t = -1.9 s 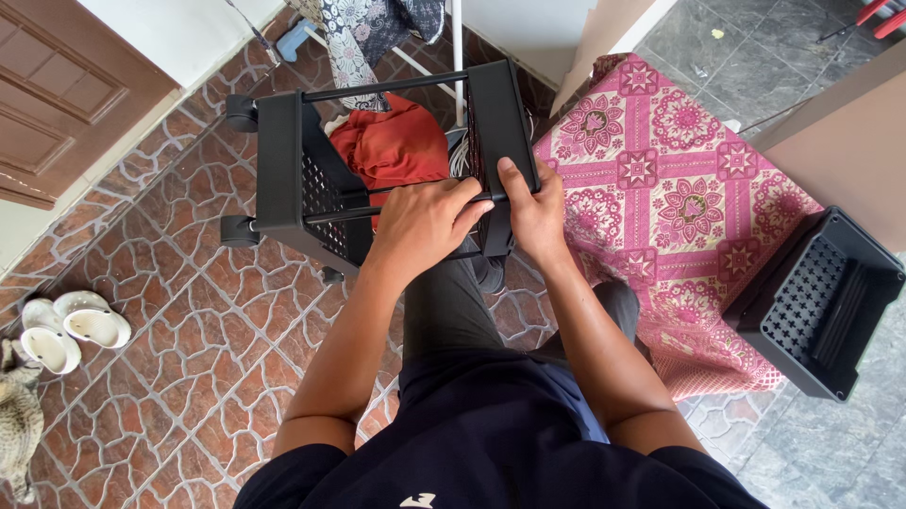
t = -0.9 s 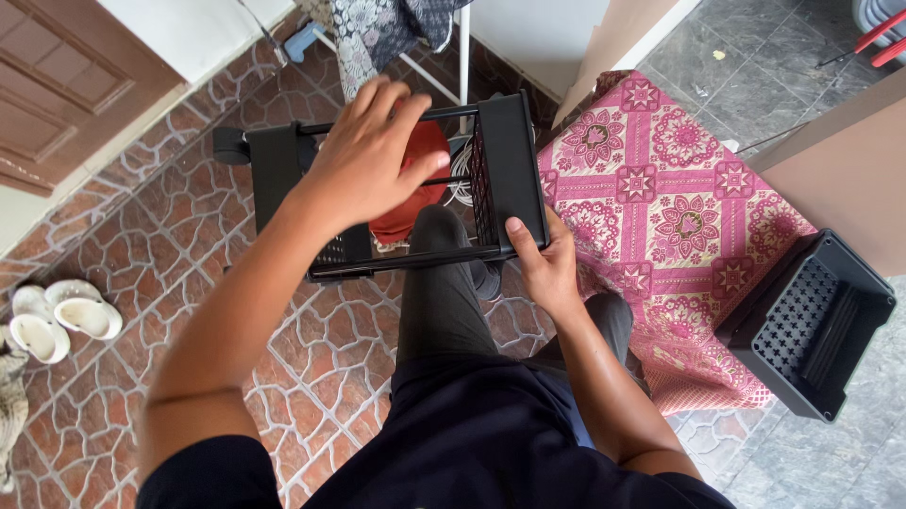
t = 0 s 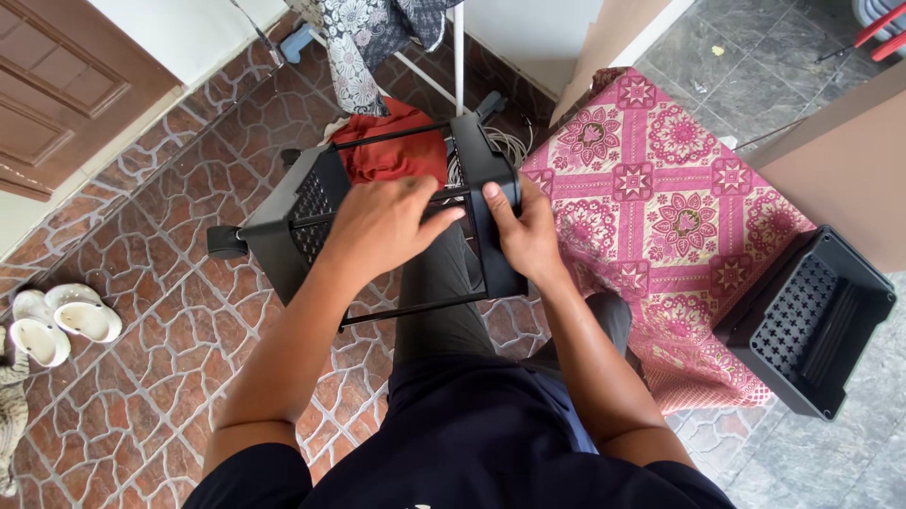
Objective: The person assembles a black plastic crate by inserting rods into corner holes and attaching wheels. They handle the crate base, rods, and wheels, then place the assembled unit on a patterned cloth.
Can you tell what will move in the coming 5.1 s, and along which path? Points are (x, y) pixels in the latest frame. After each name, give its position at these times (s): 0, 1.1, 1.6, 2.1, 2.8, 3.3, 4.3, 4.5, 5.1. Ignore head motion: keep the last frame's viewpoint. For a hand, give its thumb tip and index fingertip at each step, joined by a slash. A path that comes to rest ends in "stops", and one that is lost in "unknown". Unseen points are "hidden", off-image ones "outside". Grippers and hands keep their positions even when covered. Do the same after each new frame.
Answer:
black wheeled crate base with rods: (300, 229) (304, 258) (303, 262) (341, 251) (343, 243) (328, 265) (293, 251) (288, 252) (285, 248)
black perforated plastic tray: (488, 205) (494, 221) (492, 220) (492, 217) (499, 222) (500, 208) (505, 208) (503, 208) (506, 219)
left hand: (455, 213)/(422, 204) (475, 217)/(464, 212) (468, 233)/(461, 229) (485, 284)/(473, 280) (477, 281)/(472, 236) (458, 121)/(457, 116) (481, 186)/(465, 158) (473, 198)/(462, 174) (476, 222)/(480, 181)
right hand: (487, 183)/(485, 184) (506, 197)/(496, 200) (488, 222)/(495, 198) (504, 242)/(505, 253) (503, 262)/(509, 239) (509, 291)/(516, 265) (495, 208)/(522, 188) (490, 213)/(511, 199) (490, 197)/(522, 197)

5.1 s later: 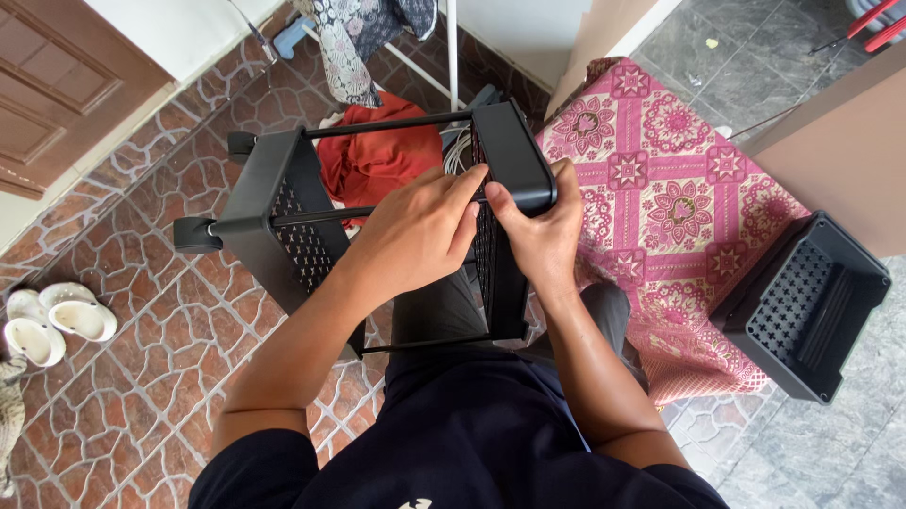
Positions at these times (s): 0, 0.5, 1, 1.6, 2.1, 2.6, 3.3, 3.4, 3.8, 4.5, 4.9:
black wheeled crate base with rods: (287, 233) (299, 275) (305, 257) (306, 247) (288, 264) (292, 254) (295, 258) (296, 257) (313, 241) (368, 234) (363, 251)
black perforated plastic tray: (508, 205) (512, 216) (520, 205) (513, 205) (513, 239) (519, 239) (521, 239) (521, 237) (522, 223) (528, 220) (530, 219)
left hand: (478, 207)/(482, 166) (362, 172)/(342, 113) (353, 154)/(346, 150) (357, 153)/(344, 143) (464, 221)/(457, 190) (489, 220)/(486, 194) (484, 215)/(485, 193) (482, 214)/(481, 194) (467, 238)/(441, 241) (487, 300)/(463, 301) (456, 168)/(438, 138)
right hand: (492, 183)/(524, 183) (499, 226)/(543, 225) (507, 250)/(541, 238) (521, 239)/(507, 218) (507, 201)/(502, 189) (518, 197)/(509, 190) (514, 203)/(511, 190) (516, 202)/(512, 187) (523, 235)/(523, 212) (541, 279)/(535, 287) (548, 286)/(549, 301)

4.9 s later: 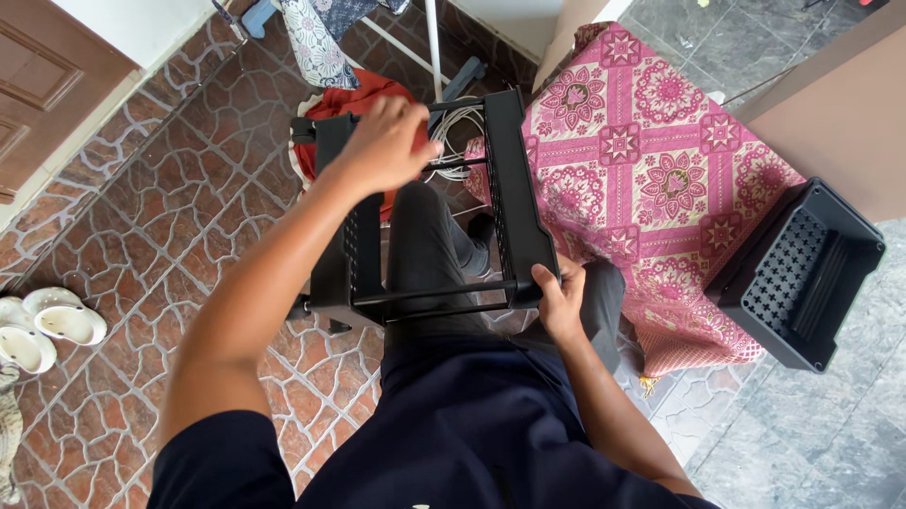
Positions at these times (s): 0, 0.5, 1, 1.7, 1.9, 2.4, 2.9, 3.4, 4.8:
black wheeled crate base with rods: (347, 238) (313, 262) (312, 276) (279, 257) (274, 256) (291, 287) (274, 215) (272, 207) (275, 221)
black perforated plastic tray: (517, 198) (497, 191) (517, 225) (510, 221) (511, 222) (512, 223) (505, 176) (508, 170) (506, 205)
left hand: (439, 148)/(420, 117) (397, 105)/(382, 107) (419, 147)/(397, 140) (489, 208)/(472, 181) (483, 207)/(476, 181) (417, 234)/(388, 239) (444, 256)/(416, 254) (444, 265)/(411, 260) (468, 155)/(454, 144)
right hand: (537, 266)/(538, 281) (539, 292)/(537, 279) (526, 165)/(521, 157) (509, 178)/(503, 169) (516, 179)/(508, 172) (519, 201)/(518, 200) (526, 227)/(521, 216) (512, 215)/(512, 205) (506, 204)/(524, 191)

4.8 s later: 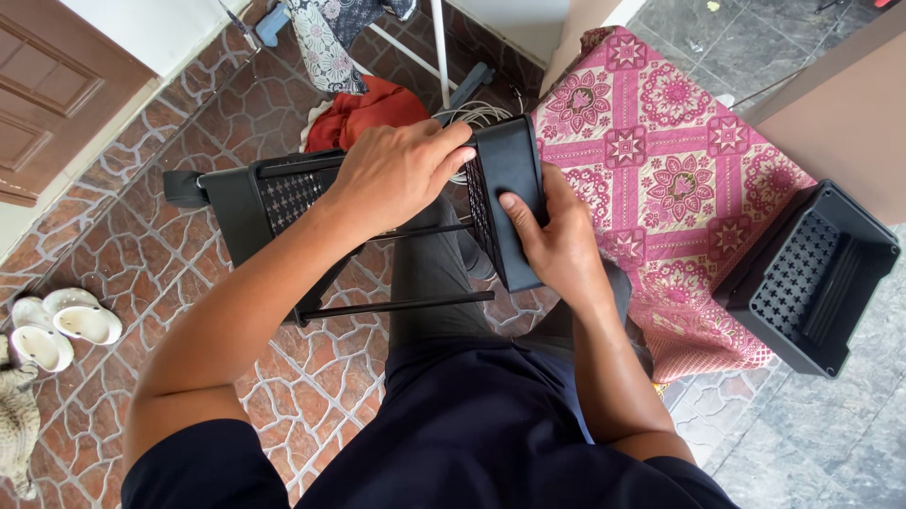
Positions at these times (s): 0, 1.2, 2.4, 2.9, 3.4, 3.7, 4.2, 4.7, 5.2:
black wheeled crate base with rods: (280, 219) (276, 224) (406, 123) (535, 74) (587, 57) (593, 51) (603, 50) (601, 46) (641, 90)
black perforated plastic tray: (507, 202) (508, 193) (646, 204) (740, 205) (770, 170) (782, 163) (788, 174) (783, 183) (860, 213)
left hand: (468, 153)/(454, 142) (457, 142)/(448, 131) (652, 120)/(649, 110) (796, 119)/(785, 111) (801, 106)/(797, 102) (810, 99)/(803, 95) (826, 88)/(817, 82) (821, 71)/(822, 62) outside
right hand: (507, 201)/(525, 188) (511, 188)/(517, 173) (652, 197)/(664, 179) (755, 198)/(761, 192) (788, 159)/(790, 156) (801, 150)/(803, 149) (797, 157)/(806, 156) (786, 183)/(790, 185) (777, 273)/(786, 257)

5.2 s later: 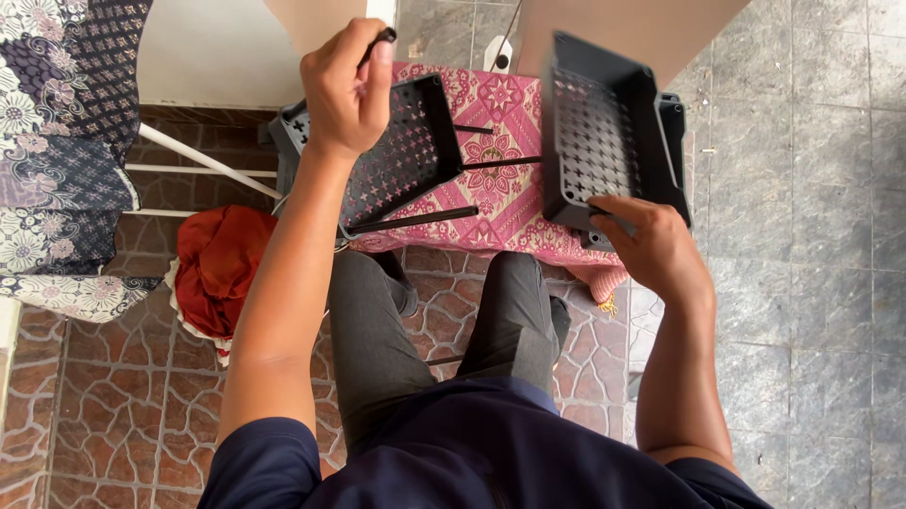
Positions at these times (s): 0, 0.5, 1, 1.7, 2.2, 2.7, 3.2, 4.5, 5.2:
black wheeled crate base with rods: (379, 153) (371, 154) (358, 154) (467, 156) (494, 165) (504, 161) stops
black perforated plastic tray: (612, 139) (640, 170) (652, 166) (659, 170) (666, 176) (676, 175) (659, 174) (656, 183) (659, 186)
left hand: (383, 45)/(384, 47) (288, 51)/(279, 90) (226, 47)/(237, 89) (350, 9)/(356, 56) (430, 37)/(413, 42) (618, 225)/(599, 175) (587, 209)/(581, 205) (597, 250)/(582, 221) (598, 258)/(592, 246)
right hand: (599, 222)/(597, 201) (609, 245)/(603, 233) (638, 246)/(621, 233) (631, 251)/(616, 239) (626, 256)/(617, 241) (680, 236)/(749, 239) (695, 244)/(705, 230) (695, 246)/(698, 244) (700, 249)/(697, 249)

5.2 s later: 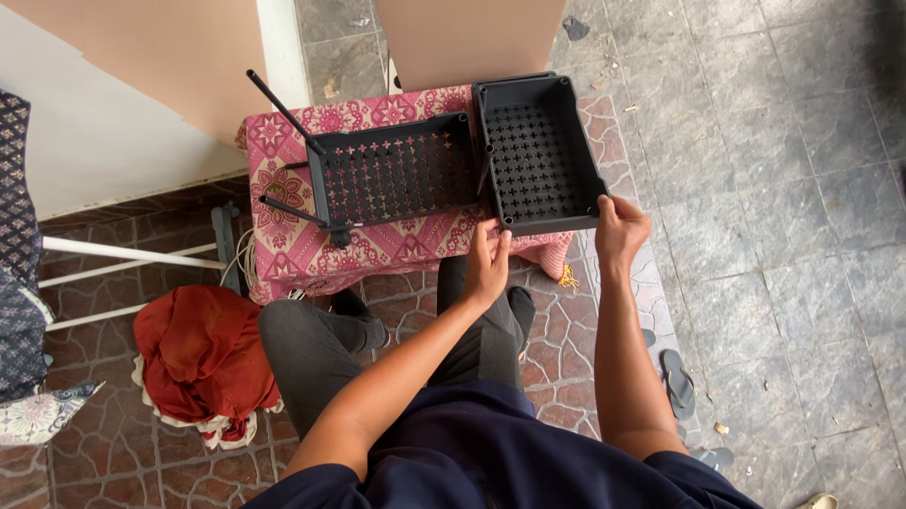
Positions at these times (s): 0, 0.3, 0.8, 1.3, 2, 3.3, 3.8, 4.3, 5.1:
black wheeled crate base with rods: (392, 173) (392, 173) (392, 173) (392, 173) (364, 179) (361, 199) (331, 191) (330, 192) (350, 166)
black rod: (296, 165) (296, 165) (296, 165) (296, 165) (296, 165) (296, 165) (296, 165) (338, 96) (385, 194)
left hand: (509, 237)/(504, 227) (516, 229)/(503, 217) (506, 237)/(497, 230) (345, 237)/(306, 237) (296, 230)/(290, 228) (396, 234)/(385, 231) (329, 233)/(327, 233) (316, 231)/(316, 236) (288, 217)/(284, 210)
right hand: (604, 198)/(604, 199) (610, 195)/(610, 195) (604, 201)/(637, 195) (483, 206)/(520, 172) (448, 189)/(467, 181) (426, 246)/(430, 239) (414, 183)/(412, 168) (403, 146)/(403, 140) (442, 228)/(444, 215)

